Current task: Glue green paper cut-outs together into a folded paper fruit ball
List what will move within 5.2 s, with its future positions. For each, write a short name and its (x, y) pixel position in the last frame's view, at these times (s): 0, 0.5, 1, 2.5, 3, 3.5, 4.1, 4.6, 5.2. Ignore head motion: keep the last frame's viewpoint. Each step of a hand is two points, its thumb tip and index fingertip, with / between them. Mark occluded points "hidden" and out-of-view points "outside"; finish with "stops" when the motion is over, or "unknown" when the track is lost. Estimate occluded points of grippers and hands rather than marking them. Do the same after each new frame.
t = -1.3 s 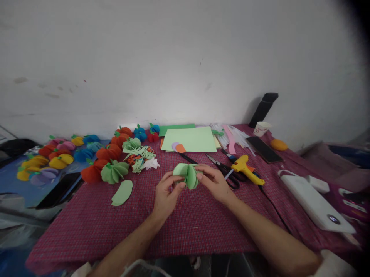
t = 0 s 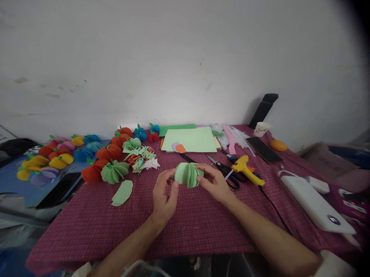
left hand: (176, 183)/(175, 171) (176, 183)/(177, 172) (183, 185)/(187, 179) (181, 185)/(186, 180) (180, 184)/(181, 179) (177, 180)/(179, 184) (177, 180)/(179, 185) (178, 180)/(178, 185) (180, 181)/(180, 184)

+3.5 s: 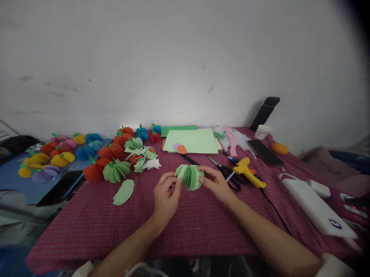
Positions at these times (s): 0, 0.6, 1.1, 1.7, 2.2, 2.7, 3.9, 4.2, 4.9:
left hand: (179, 181)/(181, 184) (179, 180)/(181, 185) (180, 180)/(180, 186) (183, 182)/(182, 184) (183, 182)/(182, 184) (183, 182)/(181, 186) (189, 188)/(185, 182) (187, 186)/(185, 181) (186, 184)/(188, 180)

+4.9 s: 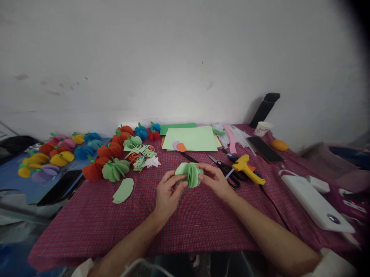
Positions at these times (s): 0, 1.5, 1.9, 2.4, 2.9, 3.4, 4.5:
left hand: (185, 182)/(186, 177) (188, 184)/(189, 179) (182, 180)/(185, 181) (184, 180)/(185, 181) (188, 187)/(190, 177) (183, 180)/(182, 166) (185, 186)/(188, 172)
right hand: (197, 176)/(194, 168) (193, 181)/(193, 169) (197, 176)/(195, 163) (195, 177)/(190, 175) (195, 176)/(194, 177) (197, 173)/(196, 181) (198, 170)/(197, 177)

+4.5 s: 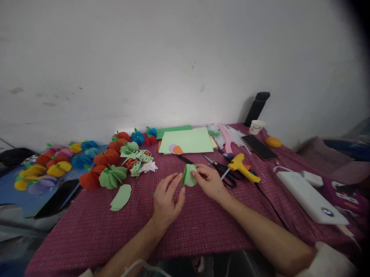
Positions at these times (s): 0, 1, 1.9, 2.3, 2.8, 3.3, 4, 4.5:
light green folded paper fruit ball: (189, 175) (183, 177) stops
left hand: (180, 189)/(182, 175) (172, 182)/(171, 170) (176, 183)/(178, 188) (175, 184)/(176, 176) (182, 187)/(183, 180) (176, 183)/(178, 185) (178, 184)/(183, 180) (178, 182)/(180, 178)
right hand: (193, 172)/(192, 179) (192, 174)/(190, 181) (192, 175)/(192, 183) (192, 174)/(192, 183) (193, 177)/(185, 179) (190, 179)/(184, 175) (192, 177)/(184, 170) (190, 178)/(184, 166)

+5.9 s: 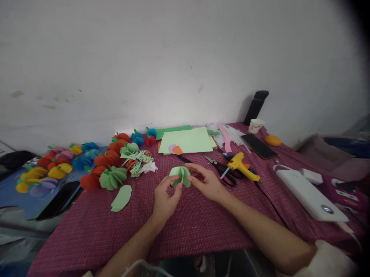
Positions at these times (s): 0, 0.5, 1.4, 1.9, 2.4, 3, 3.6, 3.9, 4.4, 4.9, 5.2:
left hand: (179, 184)/(181, 180) (175, 180)/(175, 187) (176, 182)/(179, 176) (176, 183)/(180, 178) (184, 185)/(180, 179) (175, 181)/(179, 182) stops
right hand: (189, 178)/(185, 165) (193, 174)/(185, 168) (191, 173)/(188, 163) (190, 176)/(186, 165) (188, 179)/(186, 166) (191, 176)/(187, 164) (188, 179)/(191, 184) (190, 176)/(195, 186) stops

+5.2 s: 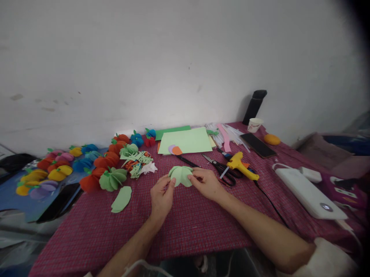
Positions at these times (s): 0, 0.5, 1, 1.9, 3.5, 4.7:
left hand: (174, 180)/(177, 182) (175, 181)/(178, 183) (176, 181)/(177, 187) (174, 180)/(172, 175) unknown
right hand: (190, 175)/(194, 186) (190, 175)/(194, 185) (190, 175)/(195, 185) (191, 174)/(195, 184) (192, 173)/(187, 167) (184, 188)/(184, 170)

